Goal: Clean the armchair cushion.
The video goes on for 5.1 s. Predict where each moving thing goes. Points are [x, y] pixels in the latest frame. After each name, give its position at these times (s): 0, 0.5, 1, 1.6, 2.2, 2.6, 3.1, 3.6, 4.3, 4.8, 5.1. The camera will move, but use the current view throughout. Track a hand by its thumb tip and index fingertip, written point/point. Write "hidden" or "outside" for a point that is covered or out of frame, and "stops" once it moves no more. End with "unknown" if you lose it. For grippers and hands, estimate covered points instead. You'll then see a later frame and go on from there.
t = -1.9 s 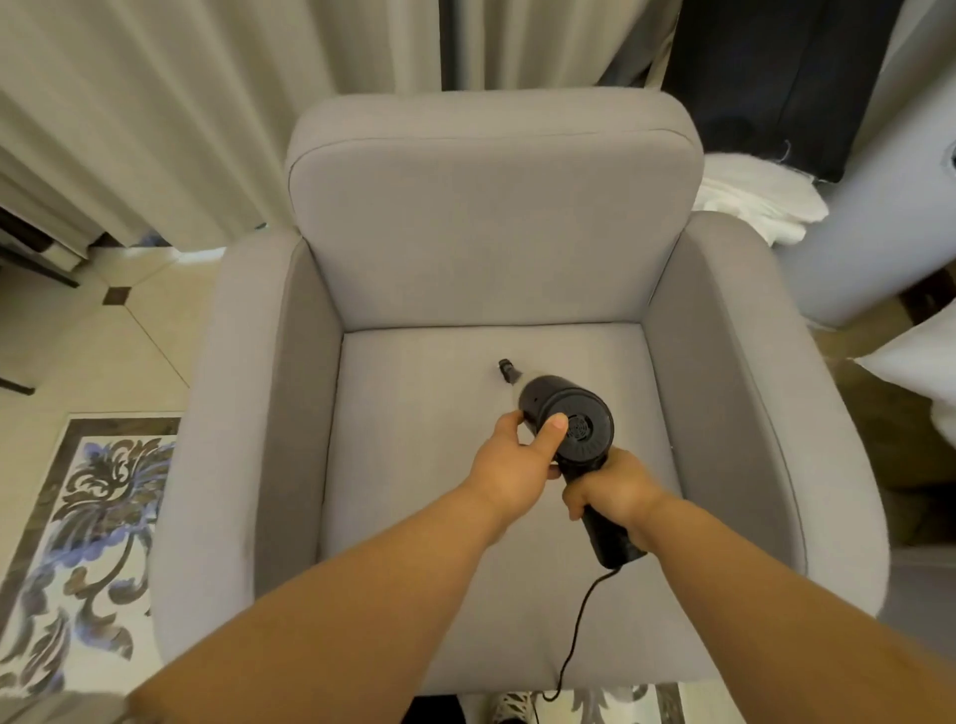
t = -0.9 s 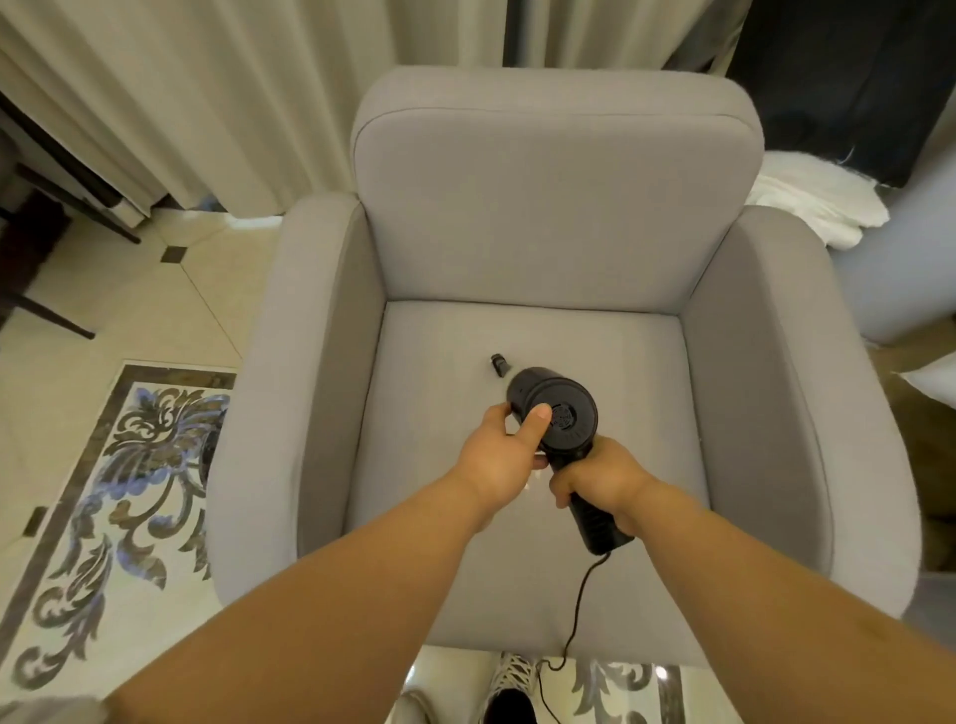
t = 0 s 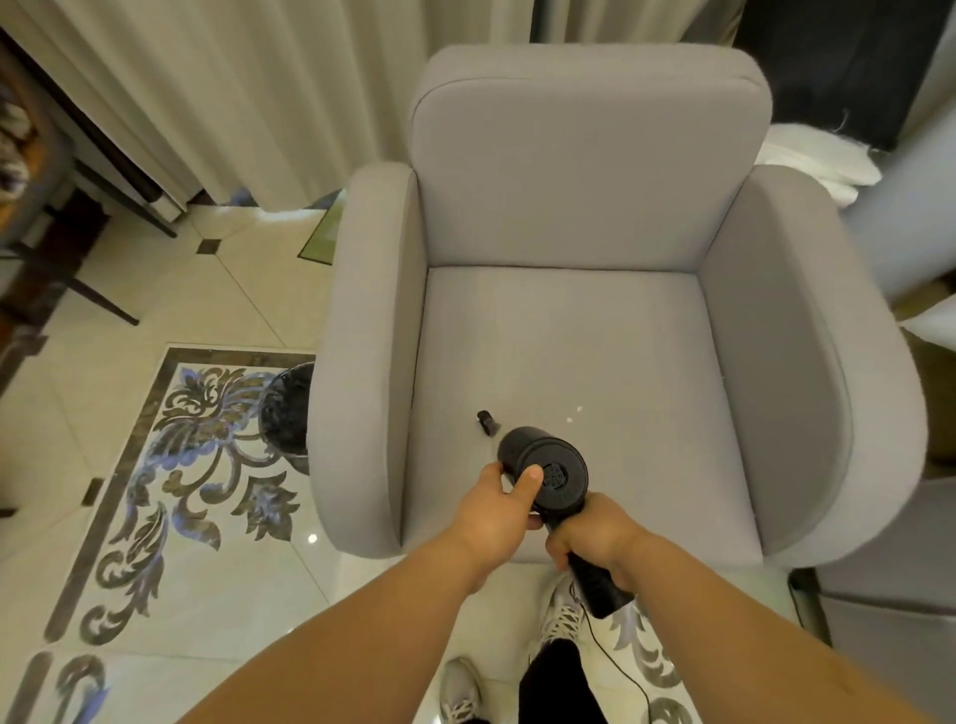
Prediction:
black corded handheld vacuum cleaner: [544, 469] [532, 512] [681, 536] [698, 508] [705, 481] [688, 520] [798, 576] [618, 647] [609, 663] [582, 535] [593, 456]
left hand: [541, 465]/[519, 460] [527, 516]/[508, 501] [683, 536]/[648, 514] [704, 508]/[663, 487] [710, 482]/[663, 461] [695, 522]/[647, 495] [807, 588]/[737, 545] [616, 662]/[582, 615] [599, 683]/[575, 632] [573, 546]/[545, 510] [584, 453]/[561, 438]
right hand: [558, 565]/[551, 540] [540, 608]/[533, 575] [684, 642]/[671, 598] [703, 606]/[689, 570] [697, 579]/[689, 549] [688, 624]/[672, 591] [795, 689]/[790, 660] outside/[596, 716] outside/[584, 717] [574, 638]/[568, 592] [586, 546]/[576, 510]

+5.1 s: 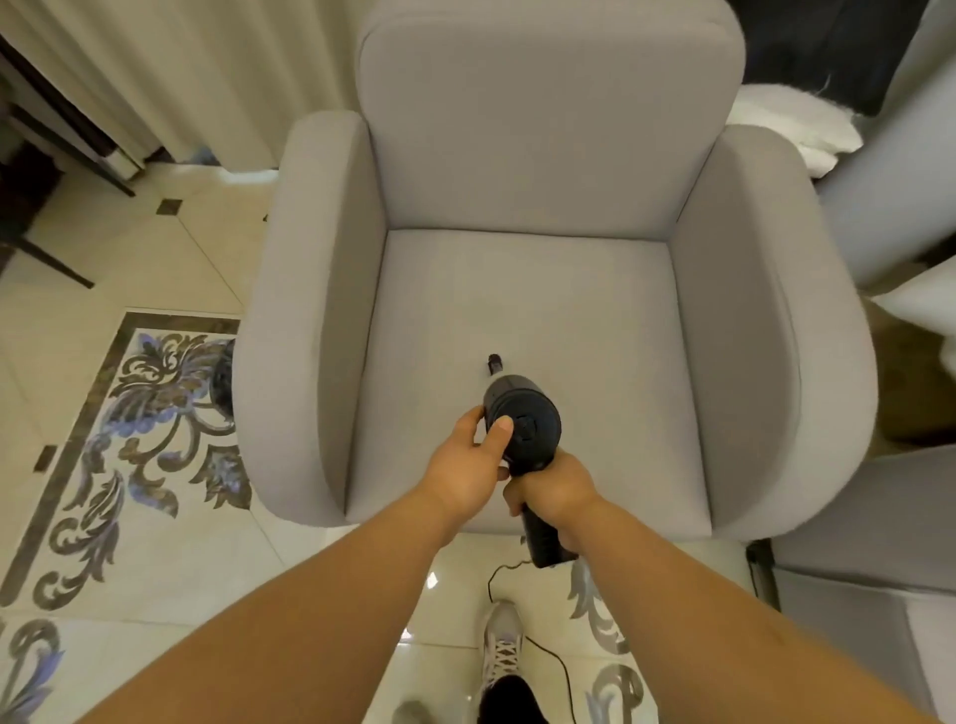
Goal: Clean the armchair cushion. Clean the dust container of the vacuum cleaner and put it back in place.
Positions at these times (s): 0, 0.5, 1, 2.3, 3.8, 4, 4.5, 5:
black corded handheld vacuum cleaner: [523, 419] [518, 312] [452, 310] [524, 358] [94, 273] [111, 245] [176, 221] [217, 215]
left hand: [507, 415]/[491, 401] [506, 300]/[485, 297] [437, 296]/[427, 299] [513, 362]/[497, 349] outside outside/[15, 306] [141, 273]/[157, 233] [210, 262]/[209, 209]
right hand: [511, 511]/[507, 476] [506, 398]/[505, 376] [444, 383]/[445, 363] [518, 473]/[517, 412] [92, 344]/[98, 334] [112, 313]/[115, 298] [165, 267]/[180, 258] [177, 233]/[235, 204]

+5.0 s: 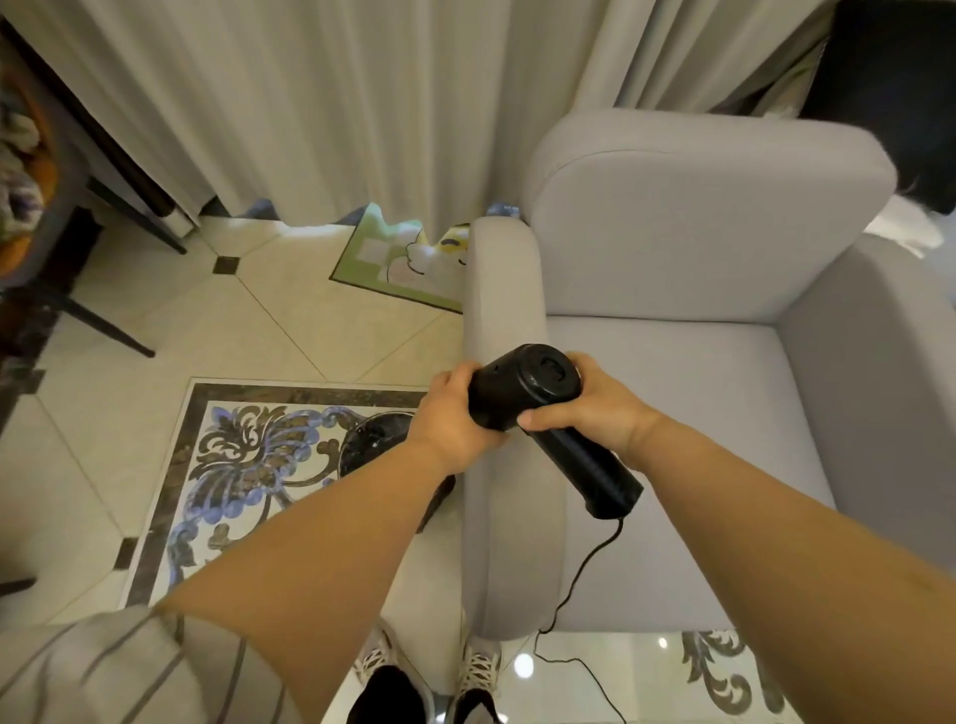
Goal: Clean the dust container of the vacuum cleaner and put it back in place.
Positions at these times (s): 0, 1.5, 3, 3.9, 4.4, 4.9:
black corded handheld vacuum cleaner: [520, 388] [592, 421] [591, 423] [589, 418] stops
left hand: [509, 433]/[488, 371] [420, 412]/[430, 394] [358, 421]/[373, 413] [376, 398]/[369, 395] [361, 417]/[363, 417] [367, 416]/[369, 414]
right hand: [518, 425]/[532, 374] [499, 430]/[492, 406] [436, 416]/[444, 409] stops

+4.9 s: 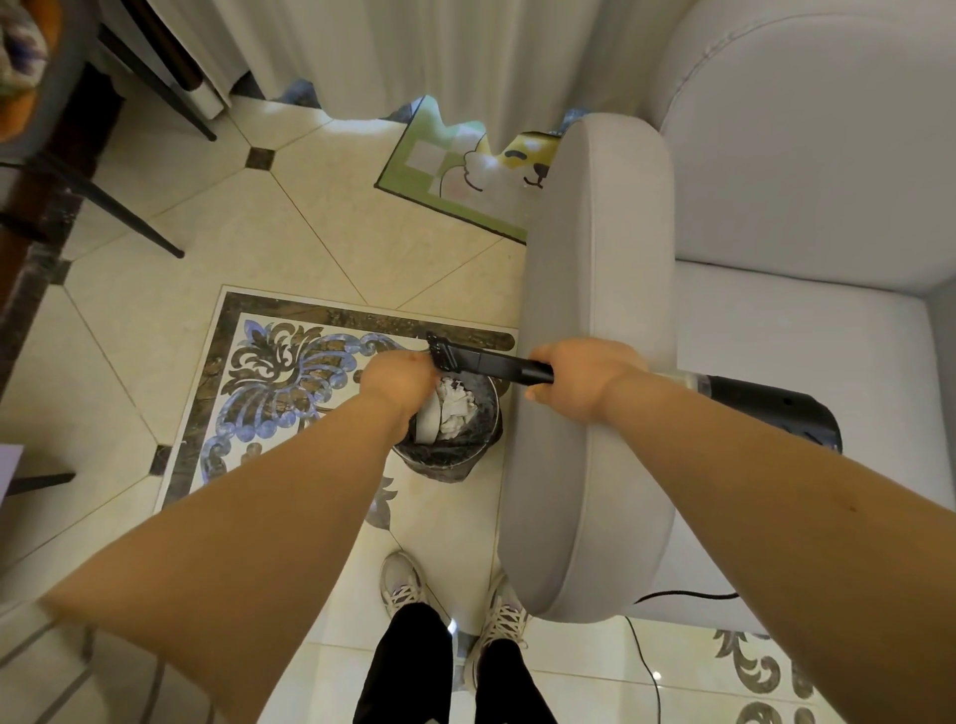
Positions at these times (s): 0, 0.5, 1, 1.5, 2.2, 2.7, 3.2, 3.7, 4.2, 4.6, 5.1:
black corded handheld vacuum cleaner: [735, 402] [735, 403] [734, 402] [719, 427] outside hidden hidden hidden hidden hidden outside
left hand: [435, 364]/[439, 362] [401, 366]/[401, 338] [537, 391]/[525, 361] [540, 403]/[524, 373] [684, 586]/[676, 523] unknown
right hand: [523, 382]/[528, 372] [525, 382]/[532, 375] [567, 379]/[559, 351] [727, 470]/[778, 393] outside unknown

